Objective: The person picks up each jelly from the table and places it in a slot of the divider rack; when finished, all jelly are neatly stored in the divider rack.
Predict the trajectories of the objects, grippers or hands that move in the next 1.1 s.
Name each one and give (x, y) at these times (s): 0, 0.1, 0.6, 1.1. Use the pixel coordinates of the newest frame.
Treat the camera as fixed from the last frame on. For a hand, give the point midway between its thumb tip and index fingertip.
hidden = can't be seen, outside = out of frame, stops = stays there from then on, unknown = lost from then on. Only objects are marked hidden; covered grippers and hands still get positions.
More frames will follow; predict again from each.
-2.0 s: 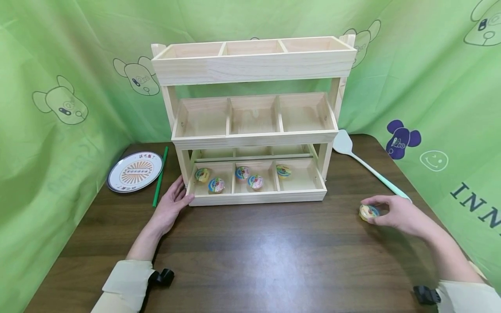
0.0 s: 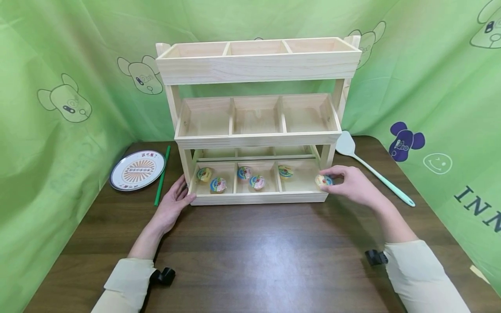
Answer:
yellow jelly cup: (324, 181) (322, 180) (311, 179) (305, 180)
right hand: (325, 181) (323, 181) (313, 180) (306, 182)

